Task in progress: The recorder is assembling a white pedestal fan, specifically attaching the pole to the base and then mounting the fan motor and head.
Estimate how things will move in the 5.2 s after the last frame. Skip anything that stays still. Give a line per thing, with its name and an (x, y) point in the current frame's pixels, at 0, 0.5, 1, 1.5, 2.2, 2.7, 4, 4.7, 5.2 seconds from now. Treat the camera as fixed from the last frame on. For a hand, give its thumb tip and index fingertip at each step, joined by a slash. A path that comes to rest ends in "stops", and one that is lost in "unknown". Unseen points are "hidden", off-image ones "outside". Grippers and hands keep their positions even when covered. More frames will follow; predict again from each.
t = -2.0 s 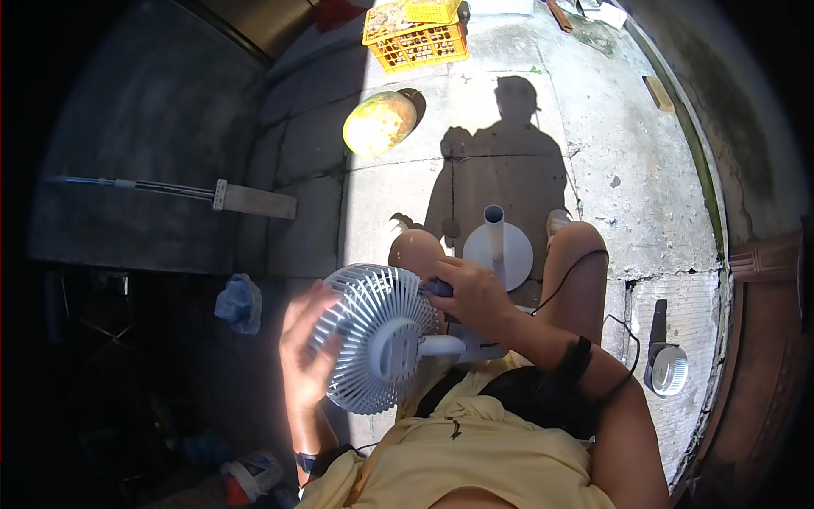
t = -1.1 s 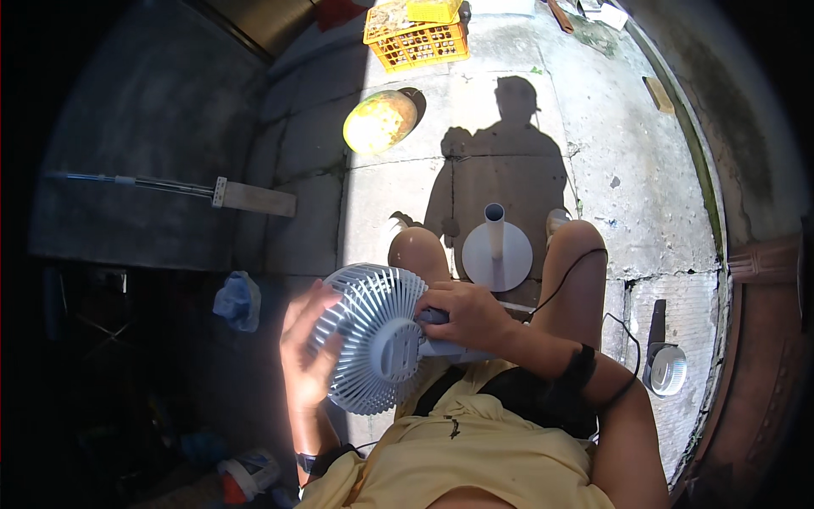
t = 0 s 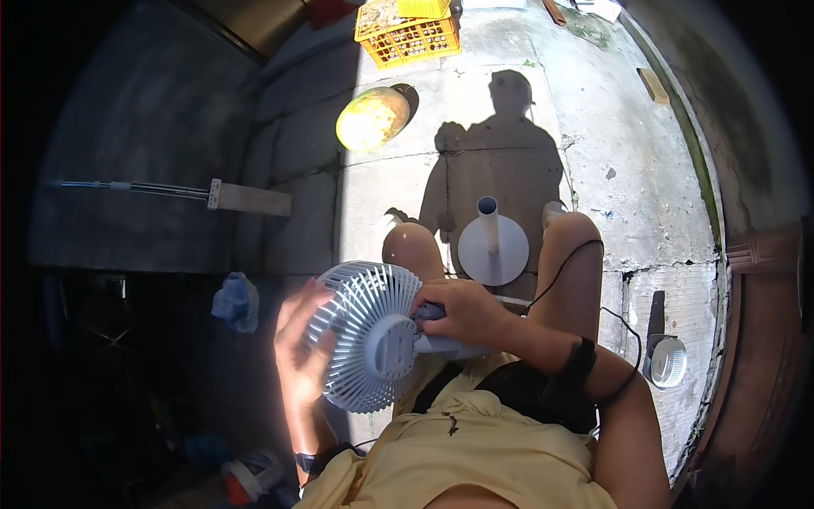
dark gray cloth: (430, 310) (439, 275) (430, 312) (438, 287) (434, 311) (435, 312) (433, 262) (425, 301) (442, 266)
left hand: (336, 336)/(331, 293) (335, 332)/(330, 288) (331, 333)/(328, 290) (335, 327)/(328, 288) (334, 334)/(326, 296) (330, 335)/(324, 297) (347, 329)/(342, 285) (343, 318)/(341, 280) (332, 322)/(330, 280)
right hand: (425, 322)/(419, 306) (435, 289)/(435, 272) (427, 321)/(422, 304) (433, 300)/(434, 285) (434, 313)/(432, 295) (434, 324)/(425, 312) (432, 247)/(423, 217) (410, 363)/(388, 357) (459, 289)/(442, 269)

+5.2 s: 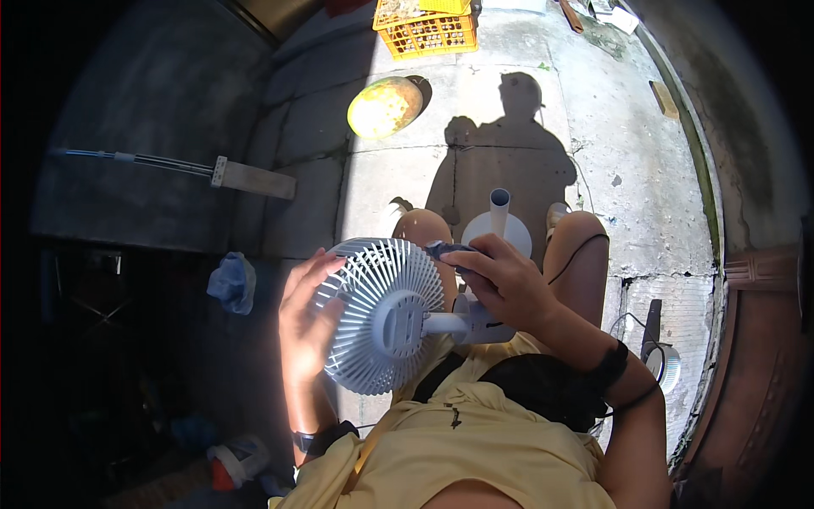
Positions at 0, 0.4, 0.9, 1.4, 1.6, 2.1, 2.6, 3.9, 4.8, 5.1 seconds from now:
white fan head with motor: (392, 316) (400, 315) (424, 309) (650, 192) (706, 208) (721, 237) (703, 278) (653, 321) (641, 322) (635, 327)
dark gray cloth: (454, 255) (509, 284) hidden hidden hidden hidden hidden hidden hidden (607, 369)
left hand: (339, 304)/(341, 260) (351, 302)/(352, 261) (321, 276)/(325, 255) outside outside outside (478, 299)/(488, 256) (458, 236)/(465, 234) (451, 225)/(442, 211) (458, 220)/(443, 203)
right hand: (469, 279)/(454, 257) (453, 334)/(446, 301) (473, 315)/(474, 292) (607, 245)/(614, 229) (655, 255)/(661, 235) (682, 274)/(676, 243) (675, 299)/(673, 296) (596, 345)/(605, 350) (581, 346)/(589, 353) (597, 365)/(607, 364)

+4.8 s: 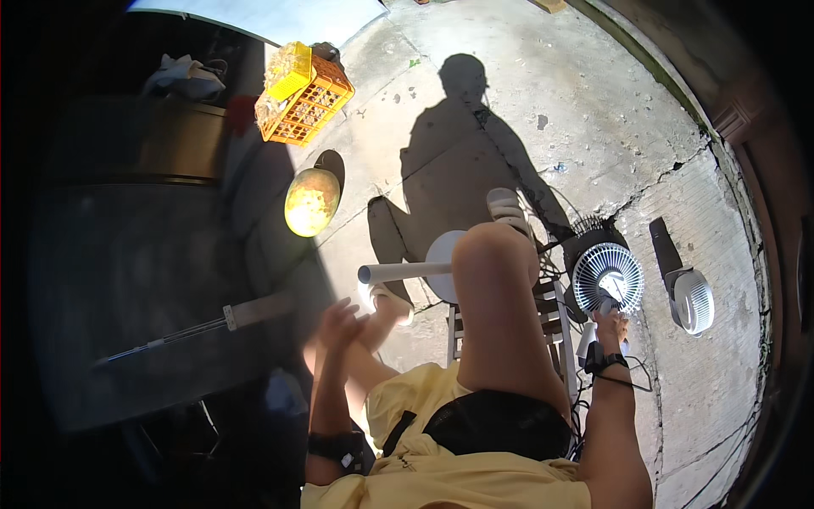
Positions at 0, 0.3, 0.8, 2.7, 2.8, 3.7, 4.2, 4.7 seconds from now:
dark gray cloth: hidden (637, 316) (660, 277) (347, 339) (323, 354) (347, 343) (394, 336) (428, 308)
white fan stand with round base and pole: (430, 268) (430, 268) (434, 273) (353, 335) (375, 314) (386, 317) (397, 298) (401, 323)
left hand: (350, 311)/(347, 297) (364, 296)/(355, 283) (412, 266)/(398, 253) (392, 309)/(302, 263) (418, 299)/(378, 264) (417, 306)/(397, 289) (404, 301)/(398, 277) (422, 336)/(425, 297)
right hand: (594, 309)/(610, 310) (623, 318)/(636, 310) (684, 277)/(682, 261) (327, 306)/(297, 250) (262, 333)/(230, 181) (317, 308)/(327, 198) (382, 317)/(370, 274) (424, 186)/(367, 106)

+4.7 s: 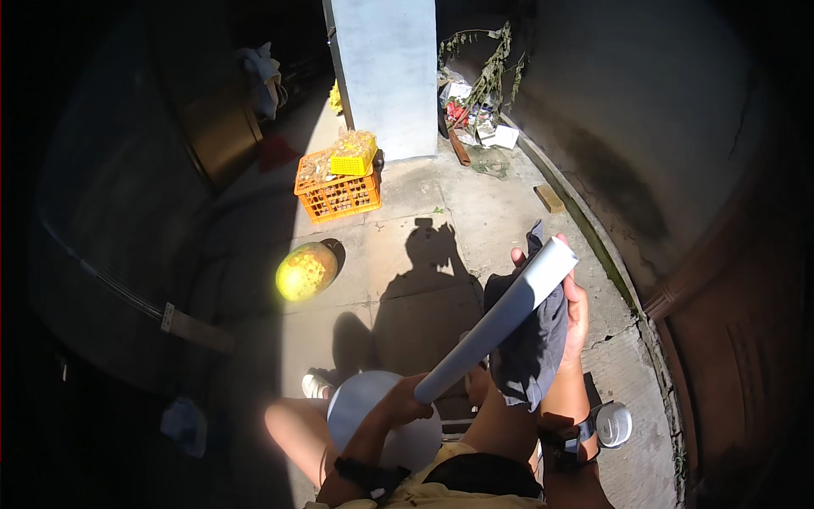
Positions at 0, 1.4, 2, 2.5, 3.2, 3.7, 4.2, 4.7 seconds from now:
dark gray cloth: (530, 341) (467, 341) (432, 399) (489, 347) (447, 380) (487, 357) (444, 376) (493, 351)
white fan stand with round base and pole: (434, 384) (435, 388) (427, 384) (442, 352) (466, 337) (462, 346) (463, 347) (442, 341)
left hand: (429, 408)/(438, 379) (449, 404)/(450, 387) (447, 395)/(442, 374) (374, 366)/(341, 337) (394, 402)/(406, 377) (400, 403)/(409, 384) (402, 410)/(406, 387) (420, 417)/(422, 399)
right hand: (571, 276)/(551, 238) (467, 349)/(491, 263) (417, 387)/(420, 344) (494, 315)/(509, 268) (445, 342)/(464, 304) (505, 315)/(529, 270) (432, 361)/(453, 315) (520, 310)/(539, 277)

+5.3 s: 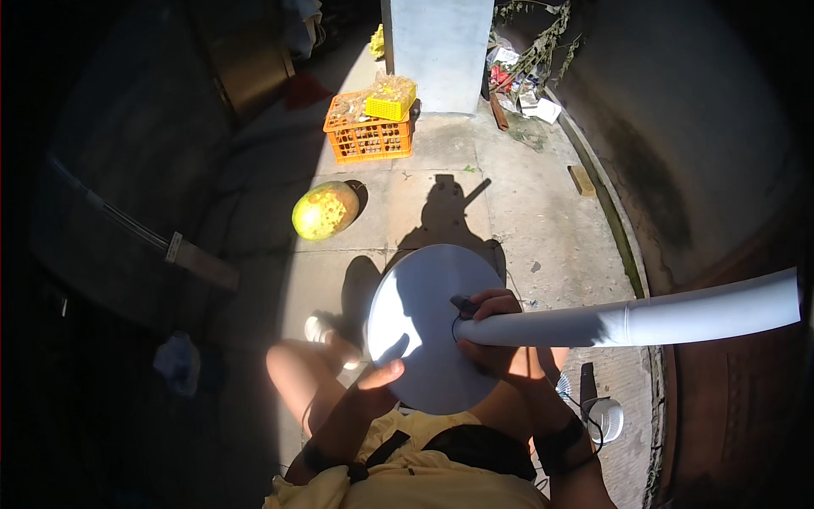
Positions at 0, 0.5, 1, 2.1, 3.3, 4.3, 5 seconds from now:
dark gray cloth: (468, 312) (523, 318) (487, 327) (420, 334) (464, 296) (510, 305) (555, 359)
white fan stand with round base and pole: (499, 331) (474, 305) (462, 304) (429, 273) (415, 277) (442, 297) (490, 322)
left hand: (395, 357)/(417, 336) (418, 362)/(421, 349) (416, 365)/(417, 348) (388, 354)/(400, 333) (380, 361)/(388, 330) (390, 372)/(410, 341) (418, 365)/(450, 355)
right hand: (463, 338)/(479, 311) (553, 277)/(561, 240) (500, 308)/(517, 262) (425, 360)/(423, 340) (472, 313)/(470, 298) (514, 311)/(510, 294) (544, 369)/(552, 344)

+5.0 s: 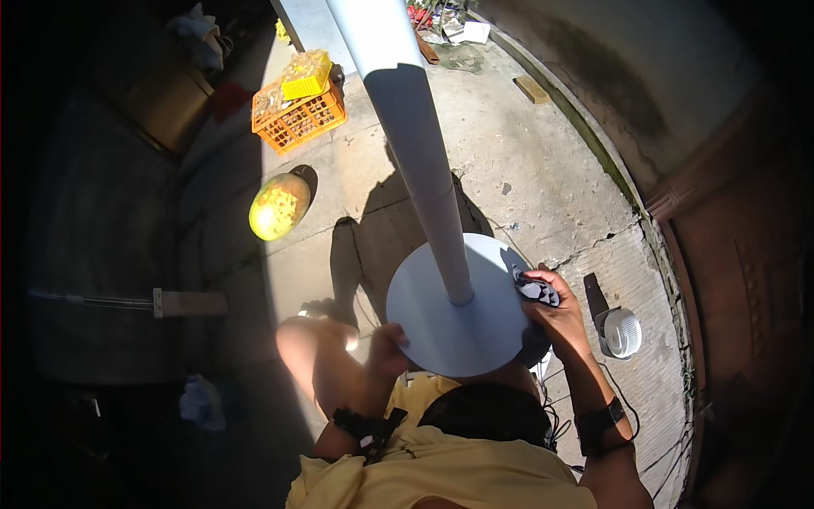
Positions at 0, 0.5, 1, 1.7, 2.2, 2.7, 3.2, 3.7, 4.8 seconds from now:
dark gray cloth: (535, 290) (531, 298) (496, 318) (490, 303) (478, 283) (505, 258) (505, 262) (506, 278) (492, 286)
white fan stand with round base and pole: (453, 268) (448, 280) (426, 298) (424, 303) (428, 306) (433, 308) (434, 312) (408, 278) (458, 278)
left hand: (394, 334)/(425, 313) (408, 309)/(379, 275) (470, 293)/(460, 283) (466, 303)/(459, 291) (472, 306)/(469, 298) (467, 305)/(456, 288) (461, 306)/(442, 296) (432, 270)/(422, 256) (470, 296)/(467, 276)
right hand: (526, 304)/(527, 274) (523, 310)/(520, 288) (493, 349)/(496, 318) (491, 330)/(487, 312) (494, 296)/(487, 284) (508, 269)/(505, 253) (502, 268)/(503, 249) (501, 306)/(504, 277) (493, 307)/(489, 294)

